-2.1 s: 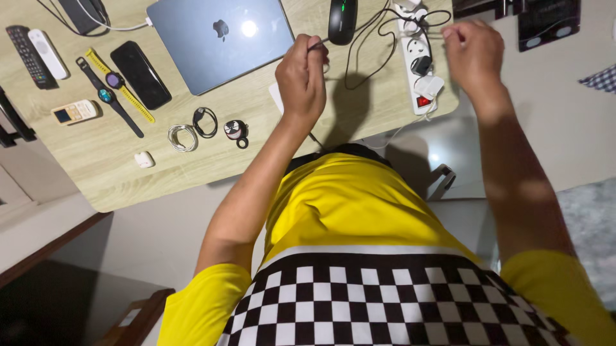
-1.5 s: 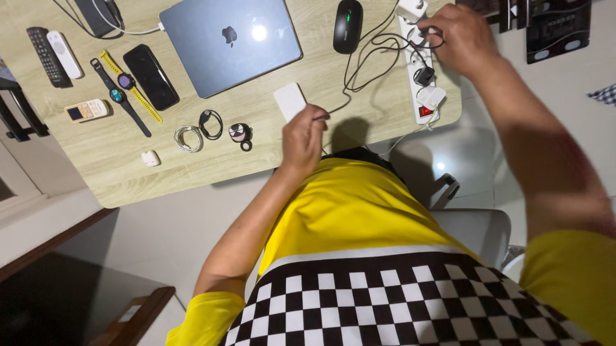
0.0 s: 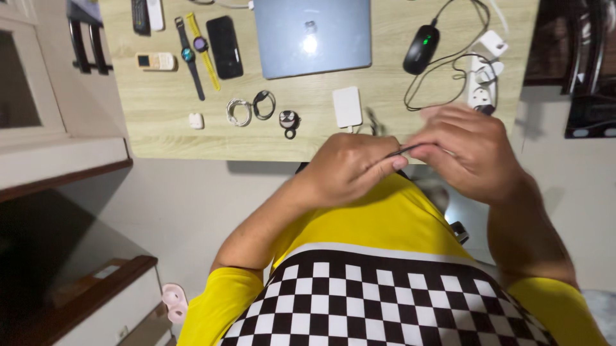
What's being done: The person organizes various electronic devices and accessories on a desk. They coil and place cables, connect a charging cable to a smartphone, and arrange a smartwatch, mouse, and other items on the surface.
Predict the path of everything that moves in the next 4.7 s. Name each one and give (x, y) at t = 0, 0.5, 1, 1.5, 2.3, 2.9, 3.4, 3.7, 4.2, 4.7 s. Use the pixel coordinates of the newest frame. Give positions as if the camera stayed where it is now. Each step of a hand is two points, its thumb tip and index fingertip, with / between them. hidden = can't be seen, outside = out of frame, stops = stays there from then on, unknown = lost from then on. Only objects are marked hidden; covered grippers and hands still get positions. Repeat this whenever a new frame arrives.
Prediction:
black smartwatch charging cable: (402, 151) (292, 171) (205, 164) (166, 166) (162, 155) (167, 151) (152, 155) (161, 151) (154, 128) (169, 132)
left hand: (402, 164)/(386, 163) (281, 185)/(284, 197) (156, 190)/(167, 209) (124, 177)/(131, 195) (158, 141)/(170, 169) (161, 137)/(165, 151) (154, 154)/(168, 166) (153, 149)/(156, 164) (139, 128)/(149, 142) (158, 120)/(169, 133)
right hand: (412, 151)/(412, 144) (302, 175)/(308, 166) (240, 161)/(240, 154) (196, 151)/(192, 154) (163, 151)/(164, 148) (165, 151)/(165, 147) (156, 157)/(152, 157) (156, 153)/(156, 148) (163, 145)/(165, 136) (170, 148)/(170, 145)

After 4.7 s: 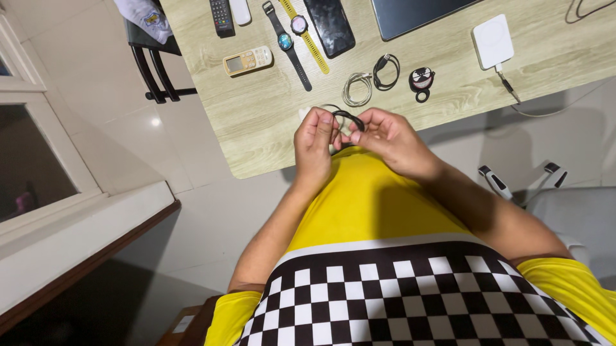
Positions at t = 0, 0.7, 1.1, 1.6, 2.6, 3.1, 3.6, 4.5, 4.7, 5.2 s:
black smartwatch charging cable: (345, 123) (349, 132) (347, 131) (327, 121) (312, 128) (295, 125) (327, 116) (346, 116) (344, 128) (346, 136)
left hand: (328, 114)/(336, 127) (330, 114)/(337, 127) (332, 115)/(339, 128) (302, 105)/(305, 113) (289, 111)/(287, 116) (281, 109)/(275, 116) (310, 113)/(311, 116) (335, 119)/(345, 126) (326, 116)/(329, 142) (339, 116)/(338, 134)
right hand: (355, 139)/(352, 137) (366, 133)/(358, 115) (358, 147)/(352, 142) (362, 133)/(370, 132) (342, 140)/(335, 149) (347, 148)/(362, 157) (345, 139)/(342, 131) (352, 117)/(350, 107) (346, 128)/(346, 103) (348, 141)/(351, 133)

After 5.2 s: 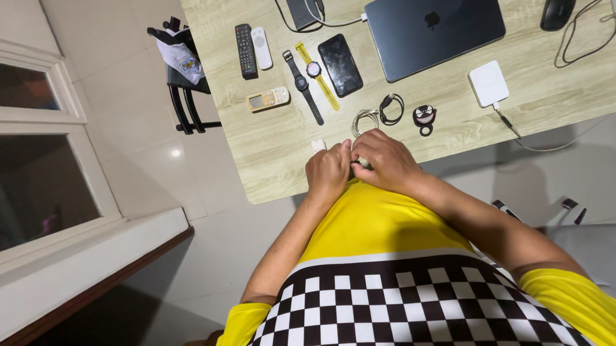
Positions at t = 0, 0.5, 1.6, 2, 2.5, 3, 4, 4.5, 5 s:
black smartwatch charging cable: (354, 161) (362, 162) (359, 155) (353, 156) (340, 153) (355, 149) (355, 147) (352, 144) (361, 142)
left hand: (347, 144)/(347, 160) (357, 156)/(354, 165) (347, 147)/(351, 155) (349, 150)/(349, 151) (334, 144)/(334, 150) (348, 148)/(351, 153) (356, 154)/(356, 162) (345, 150)/(351, 152) (354, 155)/(359, 153)
right hand: (355, 166)/(359, 159) (363, 159)/(362, 155) (395, 123)/(387, 126) (364, 157)/(366, 132) (367, 164)/(367, 150) (370, 147)/(356, 145) (362, 154)/(360, 152) (362, 160)/(358, 148) (366, 152)/(367, 147)

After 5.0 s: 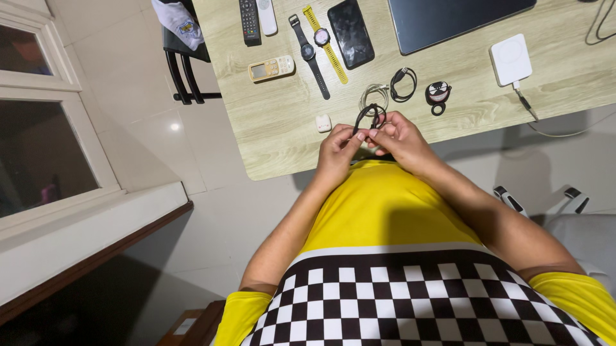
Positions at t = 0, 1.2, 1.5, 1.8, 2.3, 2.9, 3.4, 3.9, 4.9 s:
black smartwatch charging cable: (370, 122) (369, 142) (370, 143) (373, 143) (374, 148) (377, 145) (332, 113) (302, 110) (299, 110)
left hand: (361, 136)/(367, 134) (351, 125)/(355, 122) (360, 132)/(360, 133) (361, 135)/(364, 138) (368, 137)/(367, 141) (366, 138)/(367, 146) (322, 111)/(327, 114) (292, 108)/(298, 111) (334, 133)/(336, 133)
right hand: (374, 133)/(375, 127) (365, 153)/(365, 146) (373, 147)/(371, 141) (375, 141)/(375, 136) (374, 140)/(372, 136) (376, 140)/(372, 132) (386, 143)/(388, 122) (397, 144)/(394, 129) (381, 147)/(384, 152)

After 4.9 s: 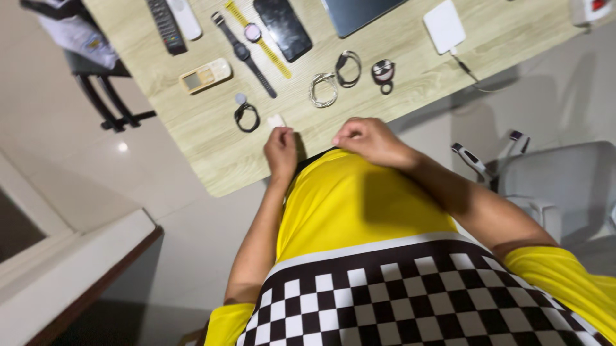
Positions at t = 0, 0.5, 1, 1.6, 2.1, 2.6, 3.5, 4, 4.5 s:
white braided USB cable: (323, 90) (323, 90) (315, 93) (323, 119) (311, 138) (309, 138) (328, 145) (325, 139) (306, 136)
left hand: (289, 131)/(291, 132) (285, 140)/(287, 142) (283, 148)/(285, 150) (318, 122)/(319, 118) (295, 132)/(307, 129) (305, 137)/(310, 132) (304, 142)/(304, 120) (313, 147)/(291, 105) (308, 144)/(280, 101)
right hand: (338, 139)/(342, 143) (359, 119)/(363, 109) (323, 106)/(325, 100) (344, 116)/(346, 85) (348, 107)/(346, 108) (336, 124)/(330, 98) (336, 119)/(330, 119) (331, 123)/(324, 114) (328, 139)/(323, 131)

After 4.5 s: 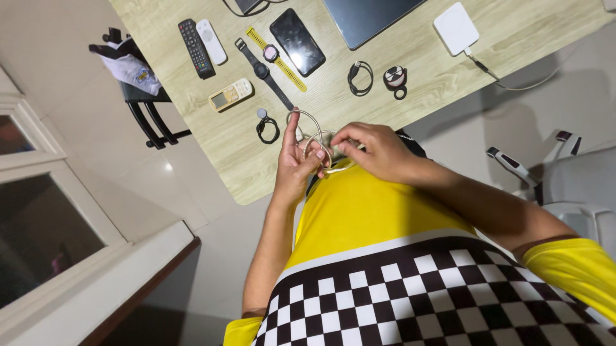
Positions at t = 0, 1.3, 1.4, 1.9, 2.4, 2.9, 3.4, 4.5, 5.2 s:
white braided USB cable: (314, 144) (299, 151) (315, 158) (309, 128) (321, 131) (364, 89) (347, 134) (325, 129) (336, 130)
left hand: (321, 153)/(296, 114) (301, 140)/(305, 140) (319, 150)/(324, 145) (284, 139)/(298, 144) (290, 142)/(289, 141) (209, 141)/(212, 148) (338, 159)/(350, 156) (287, 126)/(305, 135) (322, 122)/(334, 130)
right hand: (339, 147)/(335, 140) (388, 95)/(404, 61) (360, 129)/(357, 97) (352, 146)/(348, 130) (373, 121)/(368, 127) (568, 27)/(547, 39) (359, 129)/(347, 132) (423, 92)/(400, 84) (384, 137)/(378, 126)

